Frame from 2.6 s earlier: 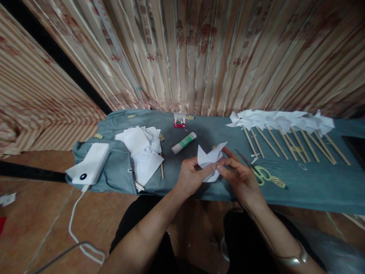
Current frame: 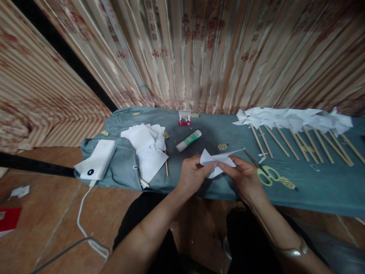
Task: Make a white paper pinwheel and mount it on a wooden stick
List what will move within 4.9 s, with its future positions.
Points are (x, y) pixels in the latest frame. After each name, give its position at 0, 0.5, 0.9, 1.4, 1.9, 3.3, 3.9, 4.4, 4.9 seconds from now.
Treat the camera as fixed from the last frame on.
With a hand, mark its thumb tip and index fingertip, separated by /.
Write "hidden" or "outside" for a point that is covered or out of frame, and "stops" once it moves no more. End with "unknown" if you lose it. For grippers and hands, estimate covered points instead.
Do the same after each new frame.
white paper pinwheel: (217, 161) (216, 162) (215, 161) (215, 161) (215, 162) (214, 164) (212, 166) (210, 165) (206, 164)
left hand: (218, 163)/(217, 163) (220, 163)/(215, 164) (220, 163)/(216, 161) (219, 163)/(215, 160) (220, 165)/(213, 162) (221, 167)/(213, 162) (219, 169)/(212, 166) (215, 169)/(210, 167) (211, 168)/(206, 164)
right hand: (218, 163)/(217, 159) (217, 163)/(216, 159) (218, 162)/(217, 157) (218, 163)/(217, 159) (217, 165)/(217, 160) (216, 166)/(217, 158) (214, 168)/(217, 161) (211, 168)/(213, 160) (208, 166)/(209, 158)

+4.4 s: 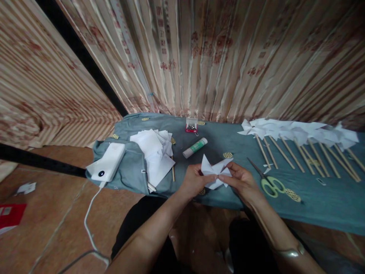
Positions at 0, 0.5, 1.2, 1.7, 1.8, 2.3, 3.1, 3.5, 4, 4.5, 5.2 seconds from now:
white paper pinwheel: (217, 173) (213, 172) (207, 168) (210, 170) (210, 170) (210, 170) (233, 176) (245, 182) (251, 185) (253, 193) (233, 220)
wooden stick: (173, 170) (173, 170) (173, 170) (173, 170) (173, 170) (173, 170) hidden hidden (181, 182) (212, 196) (224, 206)
left hand: (223, 178)/(216, 175) (219, 176)/(213, 172) (213, 170)/(208, 167) (215, 172)/(210, 169) (215, 173)/(210, 169) (204, 165)/(205, 164) (176, 164)/(176, 157) (174, 177)/(171, 165) (182, 209)/(183, 195) (218, 234)/(216, 216) (242, 250)/(232, 254)
right hand: (218, 176)/(220, 169) (215, 174)/(216, 167) (212, 172)/(211, 168) (212, 174)/(211, 170) (212, 174)/(211, 170) (212, 174)/(211, 170) (237, 179)/(232, 174) (249, 186)/(243, 180) (256, 189)/(249, 181) (260, 199)/(250, 190) (242, 225)/(230, 216)

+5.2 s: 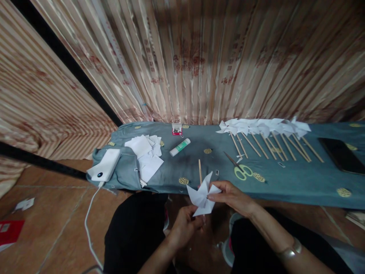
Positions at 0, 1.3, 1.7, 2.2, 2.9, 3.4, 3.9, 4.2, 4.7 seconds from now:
white paper pinwheel: (204, 196) (220, 179) (222, 180) (220, 179) (218, 180) (218, 184) (216, 179) stops
wooden stick: (202, 190) (213, 175) (208, 170) (208, 169) (213, 168) (217, 168) stops
left hand: (212, 219)/(206, 225) (222, 172)/(223, 172) (217, 172)/(220, 173) (215, 175)/(218, 174) (213, 175)/(219, 177) (218, 180)/(217, 189) (218, 181)/(218, 188) (218, 179)/(219, 179) (215, 181)/(217, 180)
right hand: (208, 198)/(203, 195) (225, 181)/(222, 181) (228, 184)/(219, 178) (228, 182)/(219, 172) (226, 183)/(219, 174) (227, 189)/(220, 173) (230, 181)/(221, 171) (227, 179)/(220, 171) (230, 182)/(220, 172)

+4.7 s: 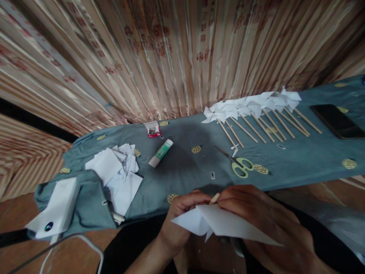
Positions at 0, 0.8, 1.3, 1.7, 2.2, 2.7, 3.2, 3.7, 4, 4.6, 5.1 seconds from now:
white paper pinwheel: (216, 222) (213, 195) (202, 196) (193, 198) stops
wooden stick: (213, 201) (201, 231) (193, 248) (187, 254) (189, 253) (195, 254) (202, 254) (201, 255) (202, 253) (202, 252) (203, 250)
left hand: (214, 211)/(217, 207) (211, 201)/(213, 208) (204, 209)/(203, 215) (198, 212)/(198, 215) (199, 214)/(197, 212) unknown
right hand: (239, 217)/(221, 208) (218, 194)/(218, 198) (202, 199)/(206, 196) (196, 199)/(199, 198) (199, 198)/(200, 198) (199, 196)/(200, 194) stops

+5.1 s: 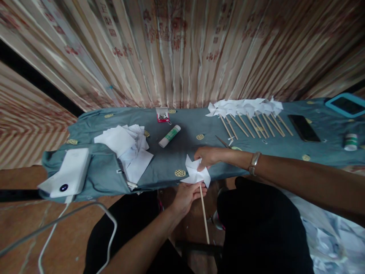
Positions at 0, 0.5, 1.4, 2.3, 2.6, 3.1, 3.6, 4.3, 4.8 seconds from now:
wooden stick: (203, 207) (204, 207) (204, 208) (206, 207) (209, 207) (207, 209) (209, 209) (211, 207) (214, 204)

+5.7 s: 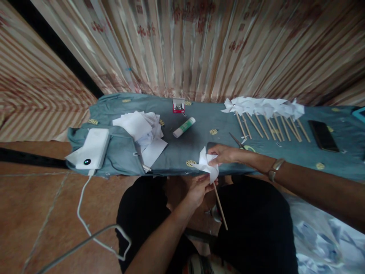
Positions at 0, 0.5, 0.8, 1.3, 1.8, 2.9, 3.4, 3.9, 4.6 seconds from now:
white paper pinwheel: (207, 165) (208, 165) (207, 164) (207, 164) (207, 164) (214, 155) (219, 123) (215, 113) (216, 118)
wooden stick: (218, 198) (213, 197) (214, 195) (218, 192) (220, 193) (223, 186) (230, 155) (220, 144) (214, 150)
left hand: (216, 177)/(215, 176) (215, 177)/(216, 182) (216, 177)/(217, 183) (218, 176)/(219, 182) (219, 175)/(220, 181) (224, 169)/(224, 173) (234, 137)/(228, 142) (225, 128)/(221, 132) (220, 142)/(215, 141)
right hand: (209, 166)/(211, 163) (209, 167)/(212, 163) (209, 166)/(212, 163) (209, 166)/(211, 162) (209, 165)/(211, 163) (225, 142)/(219, 147) (237, 147)/(227, 153) (219, 151)/(217, 158) (235, 131)/(230, 135)

